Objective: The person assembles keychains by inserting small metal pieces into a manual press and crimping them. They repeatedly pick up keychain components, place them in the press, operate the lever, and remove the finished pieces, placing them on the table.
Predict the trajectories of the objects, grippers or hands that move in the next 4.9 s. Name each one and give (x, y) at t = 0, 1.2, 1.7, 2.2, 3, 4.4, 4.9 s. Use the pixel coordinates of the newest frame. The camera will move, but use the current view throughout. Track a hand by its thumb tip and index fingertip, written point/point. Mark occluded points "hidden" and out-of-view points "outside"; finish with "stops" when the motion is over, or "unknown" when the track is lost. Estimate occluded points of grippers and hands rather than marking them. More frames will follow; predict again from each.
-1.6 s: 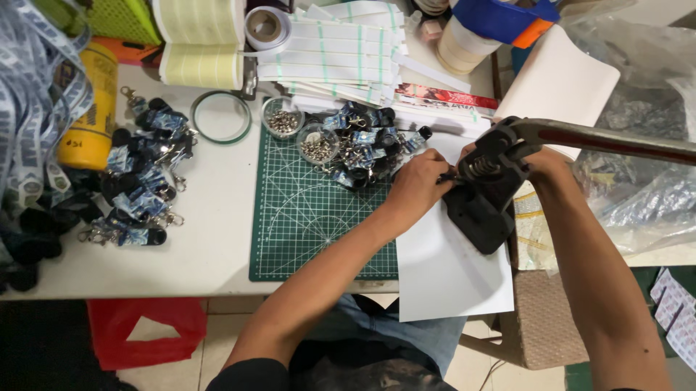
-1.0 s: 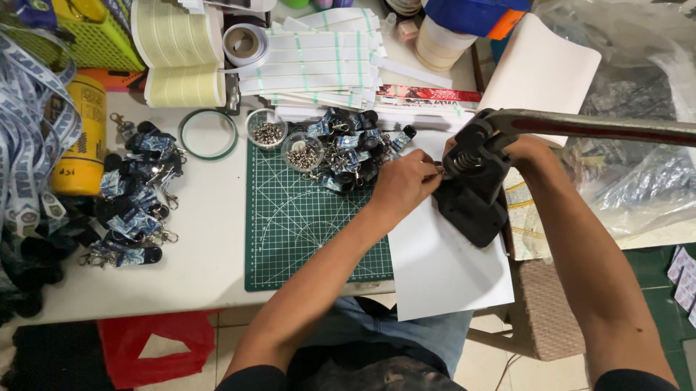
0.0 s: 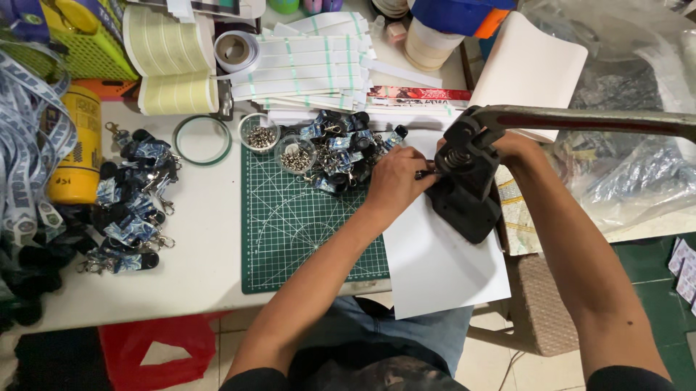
metal lever of the hand press: (596, 119) (552, 158) (539, 159) (541, 150) (585, 111) (496, 136) (496, 136)
left hand: (432, 180)/(428, 171) (438, 180)/(425, 158) outside/(610, 221) (688, 216)/(670, 186) (420, 173)/(421, 160) (143, 168)/(134, 158) (127, 181)/(121, 173)
right hand: (455, 149)/(453, 142) (541, 170)/(559, 184) (567, 222)/(568, 216) (553, 208)/(556, 200) (537, 118)/(577, 129) unknown

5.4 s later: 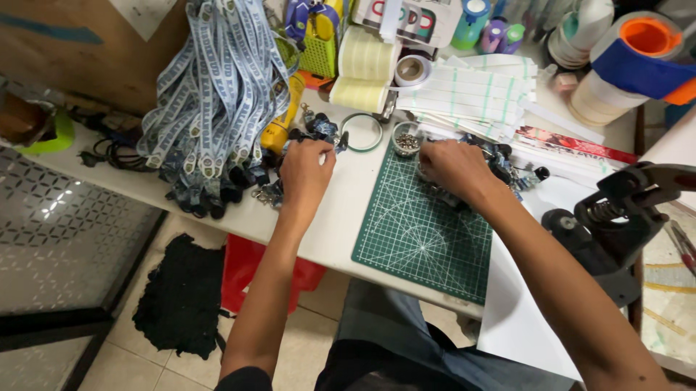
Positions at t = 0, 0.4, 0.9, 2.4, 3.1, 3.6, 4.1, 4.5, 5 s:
blue strap keychain with metal clasp: (323, 155) (409, 190) (472, 223) (488, 232) (402, 220) (398, 213) (414, 210) (467, 221) (481, 225)
left hand: (333, 154)/(330, 151) (403, 194)/(404, 192) (461, 229)/(463, 224) (476, 242)/(477, 234) (395, 224)/(395, 214) (393, 211)/(390, 196) (407, 209)/(405, 196) (459, 228)/(458, 210) (473, 235)/(473, 214)
right hand: (428, 164)/(431, 162) (451, 185)/(452, 184) (488, 238)/(482, 233) (484, 243)/(484, 244) (416, 137)/(417, 139) (414, 141)/(418, 141) (437, 160)/(437, 158) (473, 234)/(473, 227) (482, 237)/(484, 232)

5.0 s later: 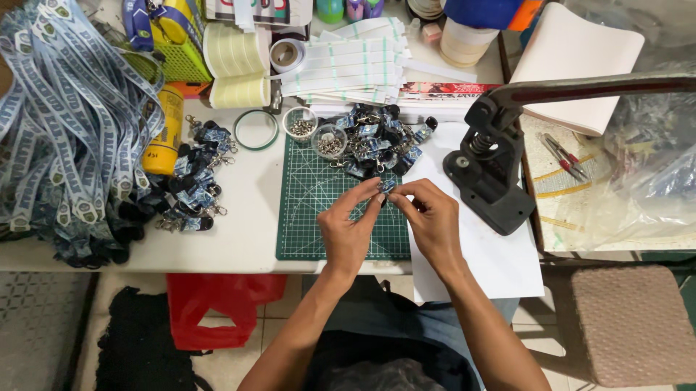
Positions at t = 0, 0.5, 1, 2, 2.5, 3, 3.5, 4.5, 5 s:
metal lever of the hand press: (614, 85) (614, 85) (614, 85) (614, 85) (614, 85) (614, 85) (614, 85) (592, 153) (565, 165)
blue strap keychain with metal clasp: (387, 186) (399, 194) (413, 191) (462, 135) (465, 156) (462, 159) (467, 167) (460, 164) (456, 162)
left hand: (382, 197)/(375, 177) (391, 202)/(389, 184) (406, 195)/(403, 172) (470, 133)/(472, 127) (460, 151)/(463, 141) (470, 169)/(464, 160) (472, 174)/(468, 162) (525, 141)/(529, 108) outside/(686, 214)
right hand: (392, 196)/(394, 191) (401, 200)/(402, 193) (417, 198)/(420, 191) (488, 142)/(492, 132) (493, 128)/(494, 126) (501, 127)/(497, 118) (666, 112)/(641, 73) (560, 166)/(579, 174) (549, 213)/(561, 221)

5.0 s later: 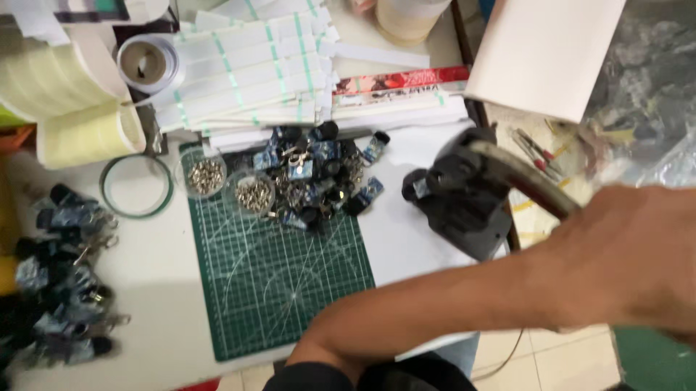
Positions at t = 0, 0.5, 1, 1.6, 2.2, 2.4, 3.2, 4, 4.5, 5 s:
metal lever of the hand press: (560, 204) (557, 144) (576, 107) (562, 101) (550, 86) (549, 76) (572, 50) stops
blue strap keychain with metal clasp: (419, 188) (419, 188) (407, 169) (375, 189) (272, 175) (301, 137) hidden hidden hidden hidden
blue strap keychain with metal clasp: hidden hidden hidden hidden hidden hidden hidden (79, 191) (177, 205) (306, 224)
left hand: outside/(688, 241) (653, 197)/(648, 148) (422, 177)/(414, 152) (381, 188)/(374, 167) (287, 163)/(277, 147) (296, 147)/(304, 125) (71, 221)/(57, 210) (80, 200)/(76, 186) (162, 198)/(171, 191) (297, 230)/(300, 216)
right hand: (535, 245)/(542, 239) (549, 180)/(570, 179) (556, 148)/(598, 142) (554, 146)/(598, 134) (542, 134)/(578, 126) (539, 126)/(568, 125) (492, 108)/(489, 87) (269, 162)/(269, 161) (283, 194)/(282, 185) (333, 227)/(323, 218)

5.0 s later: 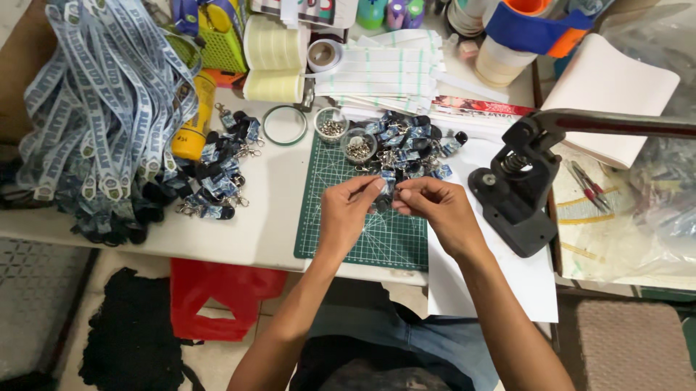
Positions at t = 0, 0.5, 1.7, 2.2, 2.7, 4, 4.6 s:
blue strap keychain with metal clasp: (386, 186) (385, 198) (387, 199) (380, 197) (348, 195) (347, 177) (403, 192)
left hand: (380, 184)/(383, 180) (380, 190)/(387, 193) (382, 206)/(382, 197) (373, 203)/(372, 195) (342, 192)/(345, 185) (349, 189)/(337, 186) (399, 204)/(391, 192)
right hand: (405, 194)/(399, 188) (402, 200)/(400, 196) (391, 203)/(395, 203) (381, 199)/(380, 191) (356, 190)/(355, 189) (384, 193)/(379, 192) (425, 207)/(418, 202)

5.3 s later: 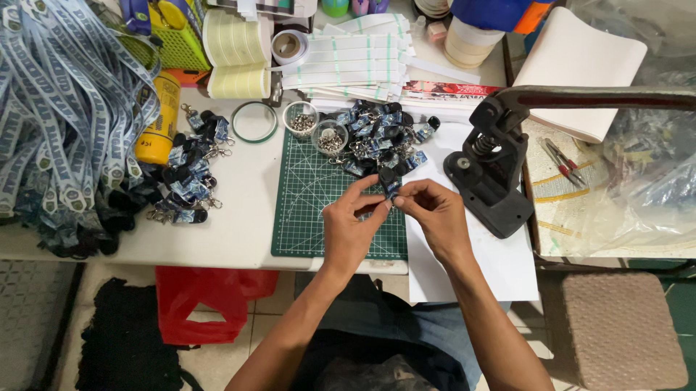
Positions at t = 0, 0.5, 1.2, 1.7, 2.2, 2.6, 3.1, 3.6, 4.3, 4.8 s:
metal lever of the hand press: (620, 97) (620, 97) (620, 97) (620, 97) (620, 97) (620, 97) (646, 147) (604, 170) (594, 215) (555, 160)
blue strap keychain with metal clasp: (390, 185) (410, 181) (433, 142) (462, 148) (462, 163) (462, 165) (462, 169) (463, 169) (454, 169) (454, 169)
left hand: (389, 204)/(380, 178) (403, 203)/(393, 171) (424, 149)/(419, 143) (462, 143)/(460, 142) (466, 161)/(468, 153) (467, 174)/(468, 161) (469, 177)/(467, 165) (468, 175)/(468, 161) outside/(672, 253) (683, 204)/outside
right hand: (398, 201)/(399, 193) (412, 202)/(409, 191) (518, 177)/(512, 170) (486, 142)/(483, 136) (486, 153)/(485, 149) (507, 154)/(511, 151) (613, 159)/(645, 170) (583, 166)/(599, 186) (635, 254)/(628, 254) (579, 214)/(580, 207)

